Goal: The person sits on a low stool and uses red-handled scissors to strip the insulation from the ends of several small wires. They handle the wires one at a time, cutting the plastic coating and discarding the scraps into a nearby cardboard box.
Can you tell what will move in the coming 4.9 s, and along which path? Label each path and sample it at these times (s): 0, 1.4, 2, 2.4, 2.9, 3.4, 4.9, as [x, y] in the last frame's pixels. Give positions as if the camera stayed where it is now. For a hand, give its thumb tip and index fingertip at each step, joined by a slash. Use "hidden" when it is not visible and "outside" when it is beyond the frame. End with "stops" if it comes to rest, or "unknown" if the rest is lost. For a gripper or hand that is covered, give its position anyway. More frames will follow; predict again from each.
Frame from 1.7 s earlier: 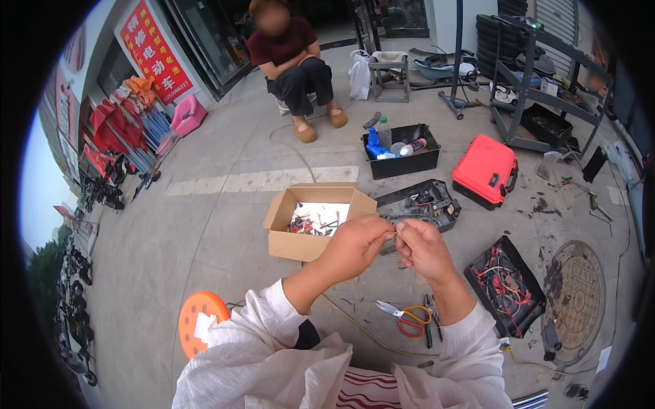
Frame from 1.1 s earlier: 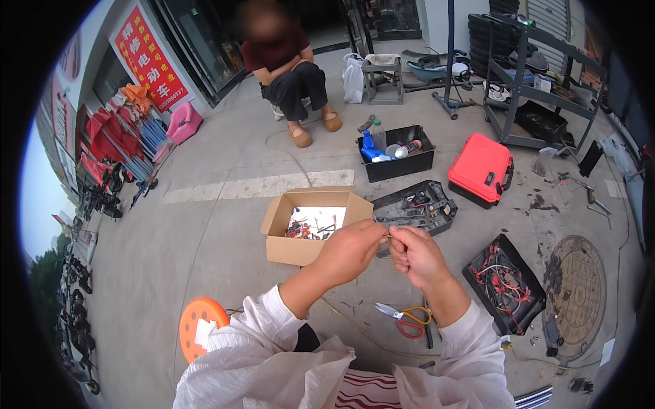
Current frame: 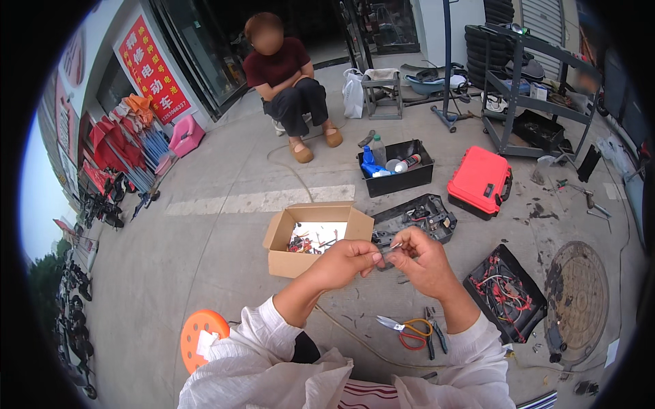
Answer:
short thin wire piece: [391, 251] [397, 242] [397, 243] [329, 193] [304, 240] [324, 252] hidden
left hand: [380, 258]/[382, 266] [392, 257]/[386, 258] [389, 257]/[394, 270] [332, 209]/[340, 213] [307, 242]/[308, 249] [321, 257]/[319, 254] [212, 335]/[203, 321]
right hand: [393, 248]/[400, 255] [393, 242]/[398, 253] [389, 245]/[394, 256] [422, 241]/[423, 228] [416, 278]/[408, 270] [460, 258]/[452, 256] [414, 286]/[420, 281]

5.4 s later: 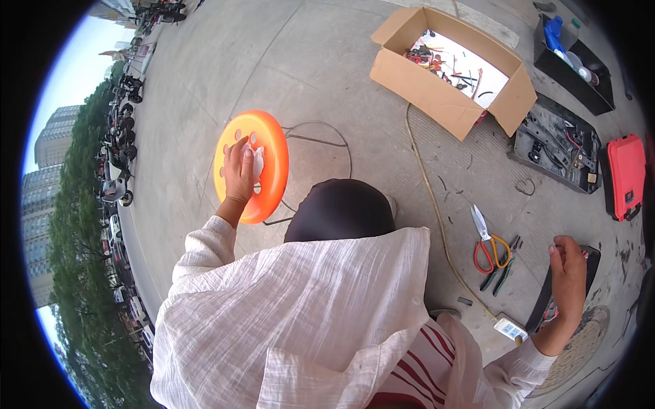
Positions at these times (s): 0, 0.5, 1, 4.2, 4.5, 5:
orange stool with wire legs: [254, 167] [254, 167] [253, 165] [369, 293] stops
white tissue: [256, 164] [228, 140] hidden [258, 219] [455, 123] [580, 135]
left hand: [248, 150]/[246, 137] [230, 135]/[229, 139] [279, 133]/[271, 134] [344, 79]/[347, 123] [418, 72]/[434, 93] [548, 123]/[551, 108]

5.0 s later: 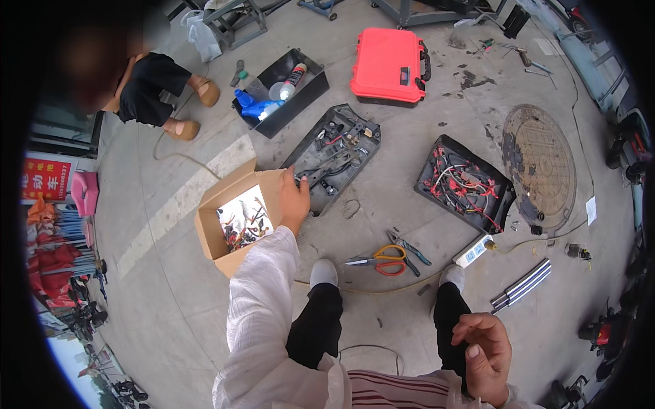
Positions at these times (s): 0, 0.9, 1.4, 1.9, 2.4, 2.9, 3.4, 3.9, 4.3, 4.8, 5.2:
black socket connector with red and black leads: hidden [315, 140] [405, 317] [423, 289] [420, 297] [422, 296] [442, 253] [400, 332] [402, 329] [390, 332] [388, 295]
left hand: [302, 180]/[294, 169] [281, 131]/[296, 121] [395, 279]/[411, 254] [430, 230]/[426, 207] [438, 239]/[445, 236] [440, 244]/[450, 234] [438, 253]/[444, 246] [433, 287]/[441, 287] [424, 287]/[438, 285] [416, 284]/[426, 282] [398, 259]/[410, 258]
right hand: [468, 346]/[465, 317] [474, 355]/[477, 330] [412, 291]/[408, 272] [430, 257]/[421, 247] [429, 267]/[418, 257] [435, 264]/[421, 252] [433, 270]/[421, 261] [486, 264]/[469, 239] [511, 249]/[492, 234] [513, 247]/[495, 232] [508, 238]/[494, 232]

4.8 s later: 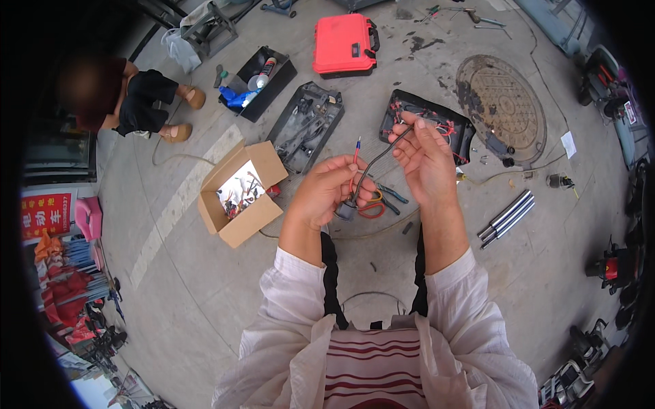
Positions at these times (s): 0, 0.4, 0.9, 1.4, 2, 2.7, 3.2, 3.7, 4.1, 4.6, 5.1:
red and yellow handled scissors: [370, 206] [370, 206] [370, 206] [370, 206] [370, 206] [370, 206] [370, 206] [370, 206] [360, 204] [336, 178] [325, 211]
black socket connector with red and black leads: [346, 210] [341, 184] [348, 199] [372, 158] [381, 144] [373, 152] [344, 166] [290, 204] [287, 204] [282, 192] [292, 209]
left hand: [355, 165]/[366, 166] [342, 155]/[352, 154] [360, 157]/[362, 158] [372, 166]/[379, 167] [378, 161]/[383, 156] [373, 167]/[369, 166] [341, 169]/[343, 173] [280, 174]/[289, 165] [276, 176]/[286, 169] [271, 158]/[280, 151] [304, 173]/[310, 168]
right hand: [422, 121]/[406, 117] [423, 122]/[412, 123] [425, 124]/[410, 122] [431, 122]/[416, 121] [440, 122]/[427, 121] [427, 121]/[417, 118] [418, 124]/[405, 131] [393, 210]/[396, 199] [362, 214]/[367, 203] [339, 180]/[353, 190] [329, 211]/[347, 216]

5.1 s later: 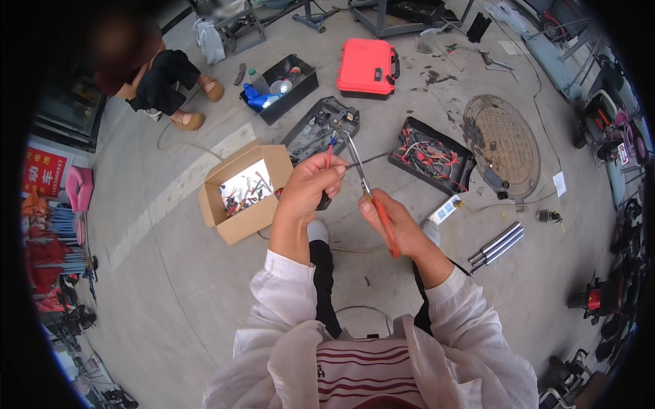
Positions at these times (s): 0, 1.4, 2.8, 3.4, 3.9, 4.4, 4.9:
red and yellow handled scissors: [370, 196] [369, 203] [418, 171] [450, 166] [446, 168] [449, 176] [423, 177]
black socket connector with red and black leads: [323, 199] [334, 207] [337, 204] [319, 184] hidden hidden hidden
short black wire piece: hidden hidden hidden [411, 136] [394, 149] [388, 159] [388, 153]
left hand: [342, 167]/[346, 165] [352, 186]/[347, 134] [329, 155]/[363, 155] [309, 170]/[315, 168] [353, 144]/[356, 140] [382, 151]/[389, 156] [390, 150]/[390, 155]
right hand: [361, 205]/[371, 214] [396, 186]/[365, 226] [383, 180]/[381, 170] [416, 164]/[412, 165] [402, 174]/[399, 174] [399, 179]/[393, 179] [400, 175]/[397, 182]

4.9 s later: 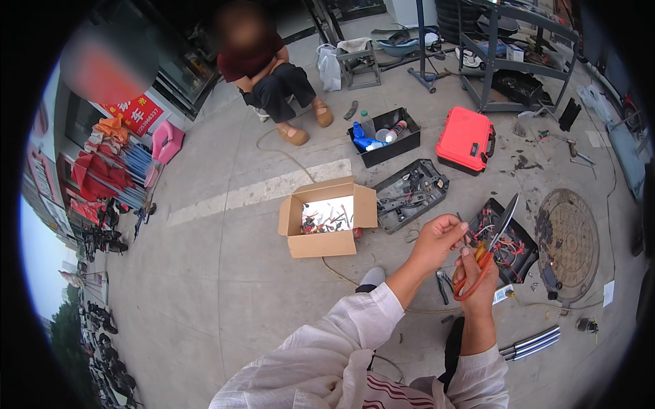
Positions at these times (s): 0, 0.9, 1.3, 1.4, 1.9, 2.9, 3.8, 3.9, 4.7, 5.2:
red and yellow handled scissors: [484, 254] [477, 255] [478, 253] [476, 253] [465, 255] [457, 251] [458, 253] [460, 254] [463, 257] [430, 308]
short black wire piece: [464, 228] [454, 223] [457, 223] [457, 223] [444, 210] [454, 222] [447, 226] [448, 226] [455, 230] [419, 287]
left hand: [466, 226]/[465, 230] [454, 220]/[454, 227] [458, 222]/[456, 227] [457, 222]/[456, 228] [438, 215]/[442, 216] [450, 227]/[451, 224] [441, 231]/[444, 226] [442, 231]/[444, 227] [446, 235]/[449, 233] [410, 296]/[412, 287]
right hand: [467, 249]/[463, 255] [454, 251]/[456, 254] [458, 250]/[456, 255] [457, 250]/[454, 255] [447, 256]/[468, 251] [449, 257]/[462, 258] [448, 256]/[466, 254] [450, 257]/[467, 255] [453, 261]/[466, 260] [417, 313]/[434, 306]

